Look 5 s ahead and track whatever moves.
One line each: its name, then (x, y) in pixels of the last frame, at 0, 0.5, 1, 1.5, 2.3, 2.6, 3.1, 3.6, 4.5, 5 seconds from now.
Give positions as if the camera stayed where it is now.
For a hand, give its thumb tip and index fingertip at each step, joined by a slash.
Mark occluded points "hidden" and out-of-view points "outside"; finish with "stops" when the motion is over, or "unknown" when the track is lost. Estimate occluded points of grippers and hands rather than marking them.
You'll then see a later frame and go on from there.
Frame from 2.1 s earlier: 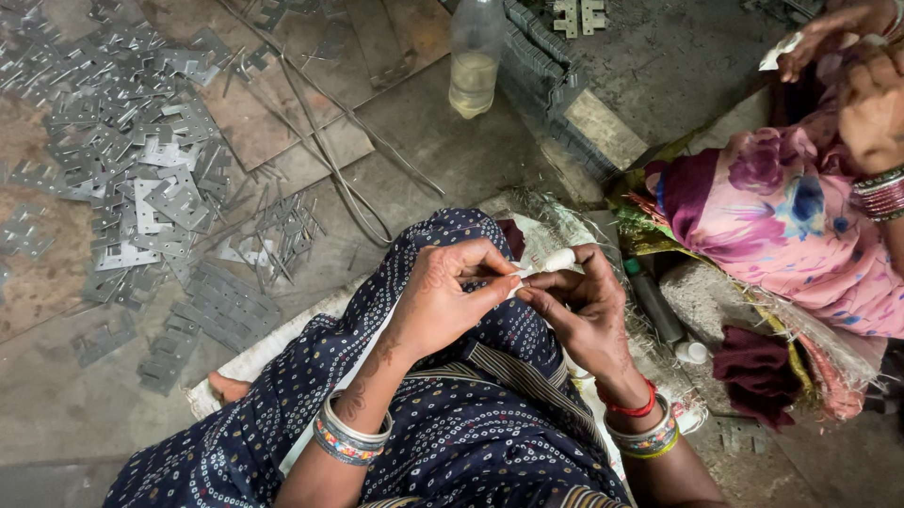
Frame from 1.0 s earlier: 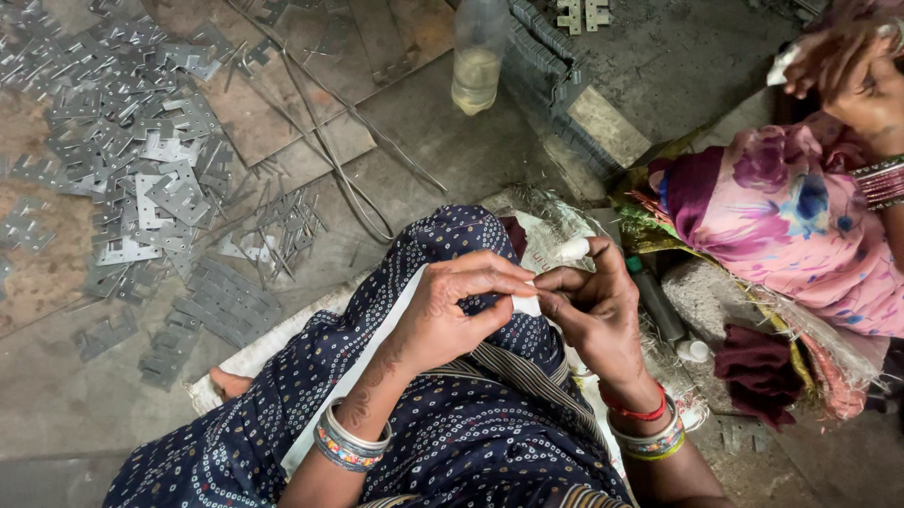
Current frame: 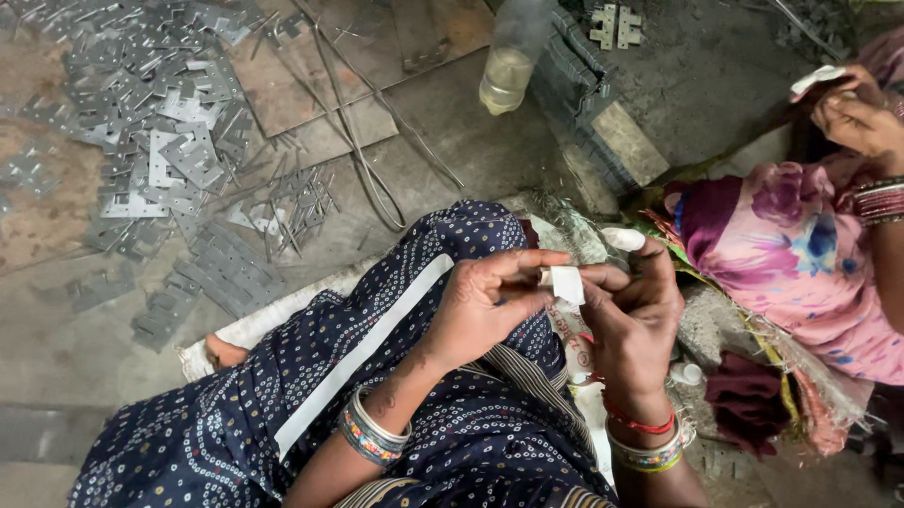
short white cloth strip: (565, 284) (564, 264) (549, 250) (550, 259) (535, 266) (541, 270) (538, 271) (525, 279) (506, 284) (496, 287)
left hand: (549, 298)/(564, 259) (526, 282)/(527, 270) (549, 277)/(543, 263) (542, 276)/(534, 269) (532, 287)/(513, 287) (529, 294)/(508, 290) (523, 290)/(489, 296) (505, 295)/(500, 282) (493, 316)/(484, 297) (486, 317)/(482, 308)
right hand: (585, 282)/(622, 244) (592, 268)/(603, 264) (577, 261)/(590, 263) (568, 261)/(604, 241) (567, 279)/(573, 204) (557, 280)/(591, 196) (558, 275)/(572, 207) (548, 282)/(557, 230) (521, 287)/(566, 209) (526, 284)/(578, 205)

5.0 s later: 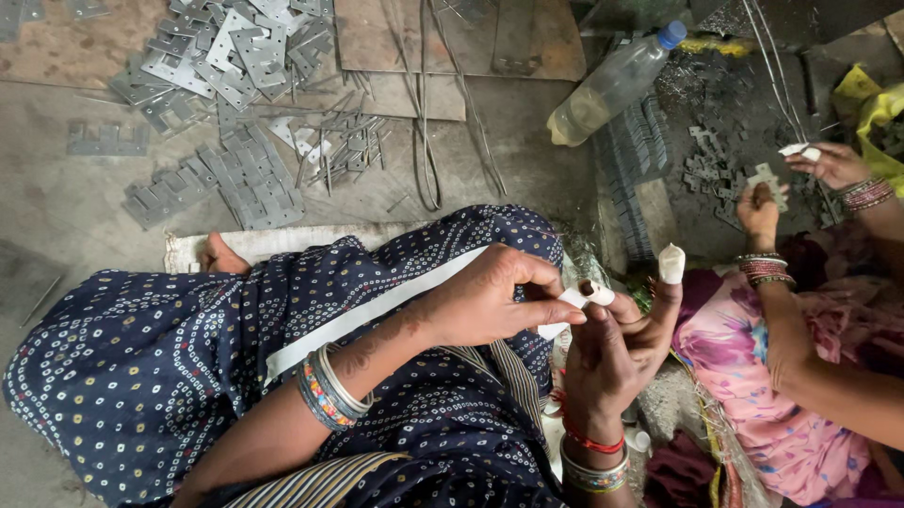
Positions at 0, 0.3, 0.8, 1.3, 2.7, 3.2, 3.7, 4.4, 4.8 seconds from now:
short white cloth strip: (576, 301) (576, 308) (604, 301) (609, 322) hidden (590, 298) (582, 302) (571, 295) (566, 292)
left hand: (571, 323)/(561, 314) (577, 298)/(579, 317) (593, 307)/(582, 291) (596, 347)/(589, 328) (574, 286)/(606, 313) (582, 327)/(587, 280) (577, 315)/(559, 302) (582, 332)/(590, 306) (536, 260)/(529, 322)
right hand: (603, 310)/(672, 261) (593, 304)/(701, 287) (601, 304)/(650, 249) (612, 332)/(661, 262) (600, 314)/(604, 278) (608, 310)/(624, 251) (599, 311)/(639, 256) (597, 318)/(660, 265) (598, 306)/(664, 264)

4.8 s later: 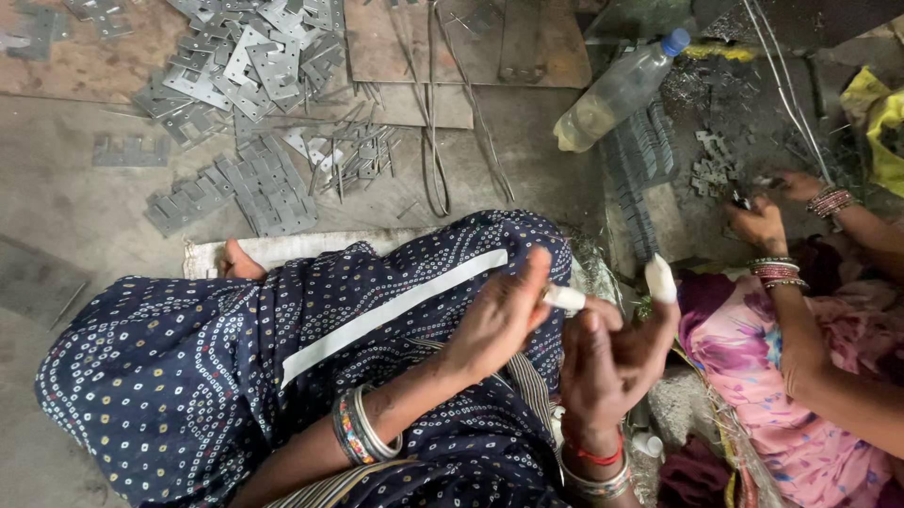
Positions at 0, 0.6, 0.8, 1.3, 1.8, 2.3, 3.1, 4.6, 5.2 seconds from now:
short white cloth strip: (564, 298) (515, 279) (525, 285) (545, 297) hidden hidden hidden (533, 234) (516, 260)
long white cloth strip: (393, 306) (393, 306) (393, 306) (393, 306) (362, 319) (365, 323) (367, 325) (354, 339) (354, 339)
short white cloth strip: hidden hidden hidden hidden hidden hidden hidden (503, 283) (483, 298)
left hand: (533, 267)/(528, 328) (491, 227)/(517, 290) (534, 255)/(554, 251) (534, 266)/(560, 302) (442, 284)/(439, 271) (447, 287)/(440, 271) (451, 287)/(446, 280) (496, 261)/(493, 253) (498, 271)/(500, 256)
right hand: (594, 311)/(658, 268) (663, 311)/(547, 256) (679, 320)/(572, 258) (564, 326)/(614, 286) (466, 280)/(459, 248) (464, 276)/(448, 246) (462, 289)/(457, 247) (525, 267)/(577, 217) (523, 283)/(557, 221)

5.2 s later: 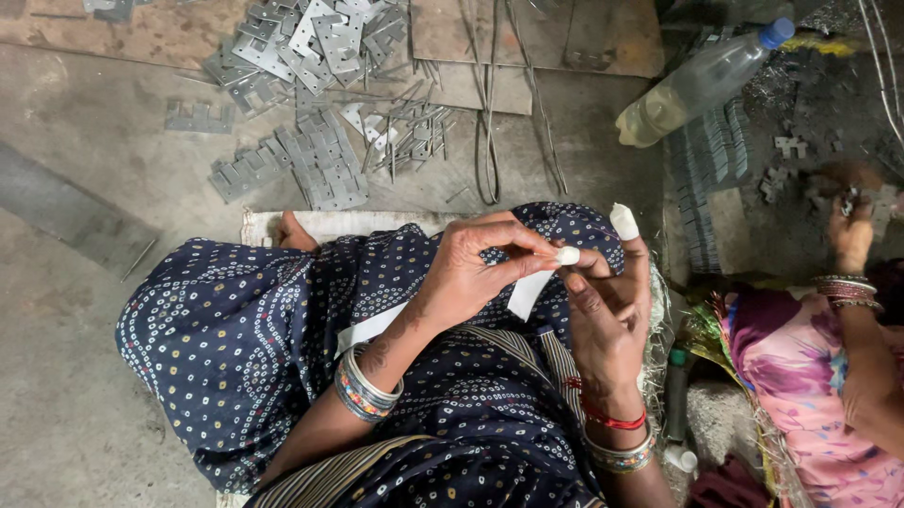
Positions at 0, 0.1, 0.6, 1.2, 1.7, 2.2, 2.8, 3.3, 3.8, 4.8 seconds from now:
short white cloth strip: (568, 255) (567, 251) (572, 266) (573, 267) (574, 280) hidden hidden hidden hidden hidden
short white cloth strip: (530, 292) (530, 300) (530, 303) (535, 314) (541, 310) (542, 329) (560, 289) (567, 283) (561, 283) (572, 283)
left hand: (549, 266)/(552, 250) (550, 271)/(553, 257) (558, 281)/(563, 265) (561, 288)/(566, 272) (566, 292)/(569, 267) (566, 318)/(588, 296) (591, 305)/(593, 256) (541, 281)/(547, 257) (550, 281)/(562, 287) (556, 321)/(560, 295)
right hand: (573, 281)/(616, 218) (575, 282)/(620, 221) (575, 291)/(624, 228) (575, 297)/(628, 232) (573, 302)/(621, 242) (589, 318)/(610, 249) (590, 314)/(592, 254) (584, 312)/(626, 243) (552, 335)/(612, 293) (586, 315)/(633, 262)

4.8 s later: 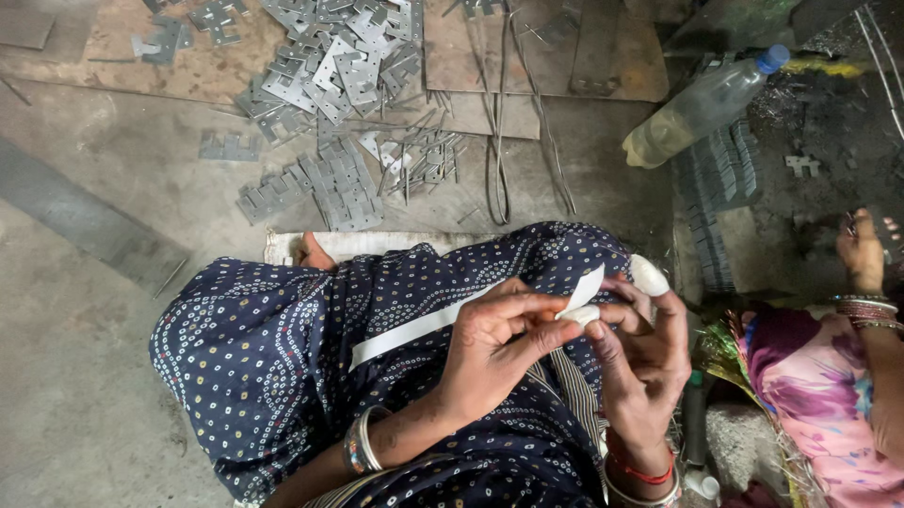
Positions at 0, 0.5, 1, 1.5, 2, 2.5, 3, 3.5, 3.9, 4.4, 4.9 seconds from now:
short white cloth strip: (583, 295) (568, 300) (580, 311) (599, 293) (593, 299) (576, 280) (528, 256) (629, 235) (602, 233) (616, 230) (744, 321)
left hand: (567, 331)/(572, 306) (558, 308)/(583, 294) (580, 347)/(601, 325) (586, 296)/(608, 274) (608, 321)/(630, 295) (598, 301)/(605, 272) (548, 260)/(565, 275) (482, 250)/(472, 247) (512, 291)/(501, 278) (509, 281)/(505, 278) (559, 278)/(559, 274)
right hand: (598, 326)/(643, 275) (585, 324)/(623, 268) (621, 316)/(621, 268) (615, 310)/(644, 257) (640, 323)/(651, 262) (646, 390)/(642, 274) (510, 410)/(579, 257) (619, 241)/(670, 205) (609, 251)/(637, 220) (626, 259)/(653, 221) (720, 336)/(795, 320)

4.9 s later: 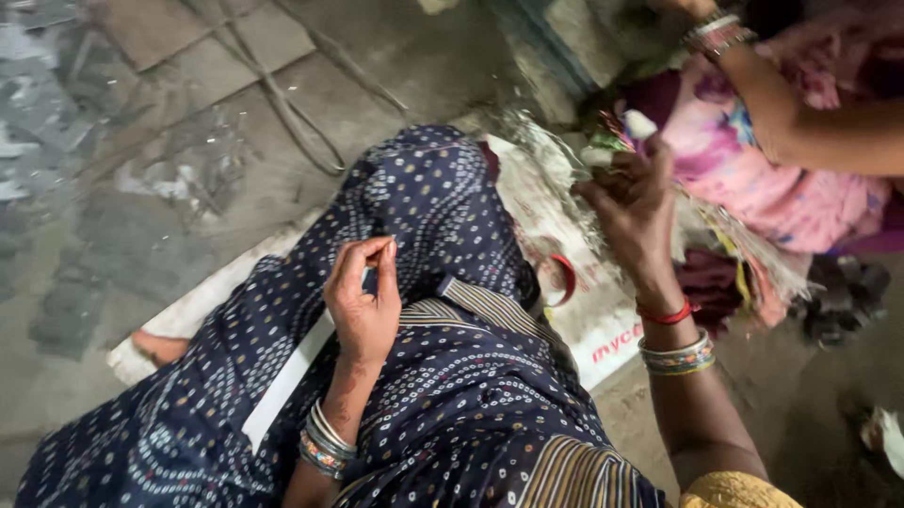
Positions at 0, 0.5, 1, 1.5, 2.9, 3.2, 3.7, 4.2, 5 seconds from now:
short white cloth strip: (596, 155) (620, 179) (643, 201) hidden hidden hidden (463, 186) (438, 189) (456, 211)
tape roll with red core: (552, 279) (580, 271) (603, 229) (610, 235) (616, 274) (603, 280) (603, 294) stops
beige adhesive tape strip: hidden hidden hidden hidden (484, 203) (470, 220) (458, 251) (424, 269) (432, 305)
left hand: (392, 245)/(390, 241) (565, 239)/(562, 228) (577, 244)/(583, 191) (582, 243)/(588, 226) (423, 215)/(419, 213) (439, 230)/(437, 230) (422, 222)/(426, 219) (413, 241)/(419, 232) (423, 254)/(425, 233)
right hand: (583, 184)/(638, 127) (593, 256)/(630, 215) (609, 230)/(683, 191) (601, 225)/(623, 185) (609, 251)/(627, 221) (594, 265)/(620, 198) (459, 235)/(479, 139) (434, 244)/(451, 151) (436, 249)/(494, 211)

